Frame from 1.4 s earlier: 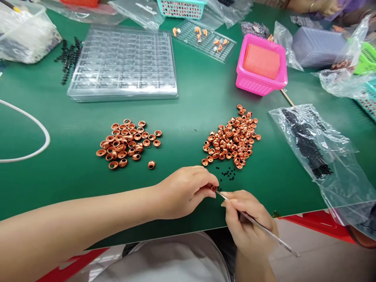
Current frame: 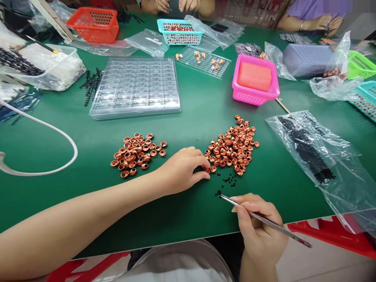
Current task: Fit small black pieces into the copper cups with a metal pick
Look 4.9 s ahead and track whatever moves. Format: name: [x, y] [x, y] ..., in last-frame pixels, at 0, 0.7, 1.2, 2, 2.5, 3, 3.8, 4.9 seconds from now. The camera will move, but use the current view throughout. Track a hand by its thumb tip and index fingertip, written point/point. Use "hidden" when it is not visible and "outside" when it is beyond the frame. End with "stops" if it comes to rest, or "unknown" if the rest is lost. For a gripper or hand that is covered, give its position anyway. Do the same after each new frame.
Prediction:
metal tweezers: [266, 221] [265, 216] [263, 217] [262, 219] [262, 229] [257, 230] [255, 233] [256, 234]
copper cup: [207, 170] [213, 187] [213, 186] [213, 187] [215, 193] stops
left hand: [208, 174]/[208, 170] [213, 189]/[218, 189] [214, 190]/[217, 188] [214, 191]/[217, 187] [218, 196]/[218, 195] stops
right hand: [239, 207]/[245, 208] [240, 206]/[243, 207] [238, 206]/[241, 205] [237, 208]/[240, 207] [237, 213]/[242, 214] [231, 212]/[233, 212] [229, 212]/[230, 213] [229, 212]/[230, 213]

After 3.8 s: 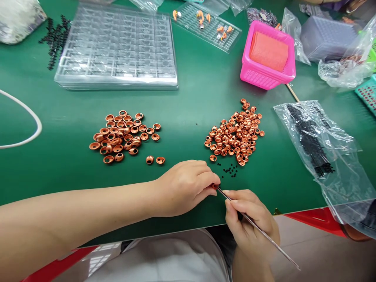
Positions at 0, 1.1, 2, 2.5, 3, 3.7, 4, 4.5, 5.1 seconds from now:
metal tweezers: [257, 228] [258, 229] [262, 233] [260, 230] [262, 227] [266, 228] [269, 230] [280, 229] [244, 252]
copper cup: [215, 186] [216, 186] [216, 190] [215, 192] [218, 189] [218, 188] [218, 188] [219, 189] [218, 196]
left hand: [218, 187]/[217, 187] [218, 188]/[217, 188] [213, 193]/[216, 196] [217, 192]/[217, 193] [220, 192]/[222, 191] [221, 193]/[221, 191] [220, 193]/[222, 191] [221, 198]/[221, 193] [222, 204]/[223, 201]
right hand: [228, 204]/[231, 206] [228, 204]/[231, 207] [230, 209]/[233, 210] [228, 206]/[231, 209] [230, 204]/[235, 207] [234, 205]/[241, 209] [238, 206]/[246, 209] [248, 209]/[258, 213] [229, 216]/[226, 207]

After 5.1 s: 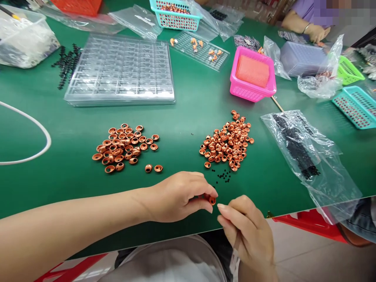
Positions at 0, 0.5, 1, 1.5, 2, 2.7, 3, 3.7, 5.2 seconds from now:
metal tweezers: [236, 252] [224, 249] [224, 254] [246, 257] [283, 218] [282, 217] [270, 213] [266, 206] [252, 209]
copper cup: [212, 200] [209, 209] [207, 211] [198, 192] hidden hidden hidden hidden [161, 173]
copper cup: [207, 164] [207, 164] [207, 164] [207, 164] [207, 164] [207, 164] [202, 179] [204, 179] [207, 179]
left hand: [215, 207]/[217, 204] [214, 214]/[216, 212] [212, 215]/[214, 216] [197, 194]/[199, 198] [174, 173]/[178, 169] [207, 170]/[205, 168] [204, 183]/[197, 179] [202, 182]/[204, 181] [205, 183]/[211, 182]
right hand: [223, 220]/[219, 209] [218, 220]/[209, 215] [215, 225]/[207, 219] [224, 211]/[225, 207] [268, 202]/[255, 195] [262, 205]/[252, 200] [253, 203]/[244, 198] [251, 194]/[245, 190] [230, 201]/[232, 198]

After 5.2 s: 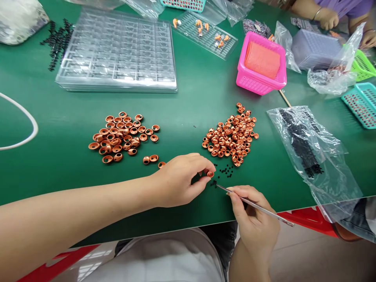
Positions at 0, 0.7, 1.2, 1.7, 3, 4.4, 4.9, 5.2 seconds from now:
metal tweezers: [255, 205] [255, 205] [264, 218] [257, 221] [255, 226] [251, 231] [262, 226] [295, 243]
copper cup: [210, 174] [210, 175] [213, 183] [214, 185] [213, 186] [214, 187] [216, 189] [217, 190]
left hand: [207, 177]/[213, 176] [207, 178]/[212, 177] [212, 185]/[218, 185] [213, 189]/[219, 189] [212, 188]/[218, 189] [212, 188]/[218, 190] [214, 189]/[221, 192] [214, 191]/[222, 195]
right hand: [232, 196]/[234, 194] [233, 195]/[236, 193] [241, 203]/[248, 203] [233, 204]/[237, 204] [230, 206]/[234, 206] [228, 208]/[228, 208] [238, 208]/[243, 209] [277, 226]/[259, 211]

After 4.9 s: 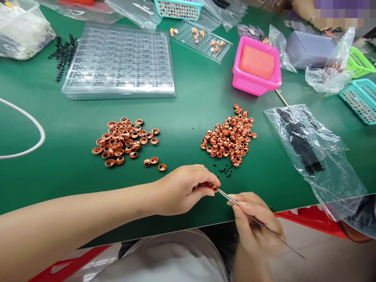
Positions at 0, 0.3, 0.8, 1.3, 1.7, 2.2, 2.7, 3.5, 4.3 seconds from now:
metal tweezers: [261, 223] [293, 239] [229, 230] [226, 230] [224, 230] [248, 226] [244, 218] [289, 219] [272, 209]
copper cup: [214, 188] [215, 189] [214, 197] [212, 200] [211, 201] [174, 172] hidden hidden [166, 168]
copper cup: [203, 146] [203, 146] [203, 146] [203, 146] [203, 146] [203, 146] [203, 146] [205, 184] [207, 182]
left hand: [213, 189]/[220, 191] [213, 191]/[221, 194] [212, 197]/[220, 202] [213, 200]/[219, 205] [212, 200]/[218, 206] [172, 173]/[178, 178] [197, 156]/[198, 148] [203, 187]/[204, 185] [209, 187]/[211, 184]
right hand: [238, 207]/[242, 207] [276, 223]/[257, 208] [221, 209]/[213, 201] [222, 214]/[212, 204] [216, 211]/[209, 203] [232, 196]/[233, 198] [233, 194]/[235, 195] [272, 204]/[257, 195] [251, 200]/[245, 193]

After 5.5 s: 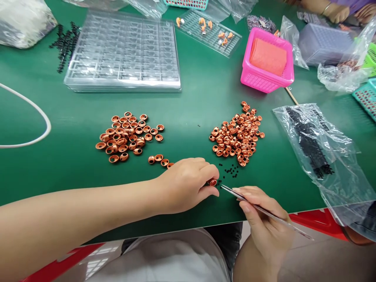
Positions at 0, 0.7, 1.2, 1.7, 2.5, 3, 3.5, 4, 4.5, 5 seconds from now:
metal tweezers: [267, 212] [260, 217] [272, 211] [263, 213] [265, 212] [264, 214] [273, 227] [264, 230] [262, 231] [261, 233]
copper cup: [213, 183] [217, 186] [216, 179] [214, 175] [214, 176] [214, 176] [219, 188] stops
left hand: [217, 189]/[212, 184] [220, 192]/[226, 186] [214, 181]/[220, 180] [212, 177]/[218, 177] [212, 178]/[219, 177] [213, 178]/[219, 177] [219, 190]/[222, 189] stops
right hand: [242, 202]/[245, 198] [234, 203]/[235, 200] [245, 199]/[249, 197] [238, 201]/[240, 200] [239, 200]/[243, 199] [237, 201]/[241, 199] [244, 207]/[250, 209] [237, 206]/[240, 208] [235, 207]/[237, 208] [234, 205]/[236, 208]

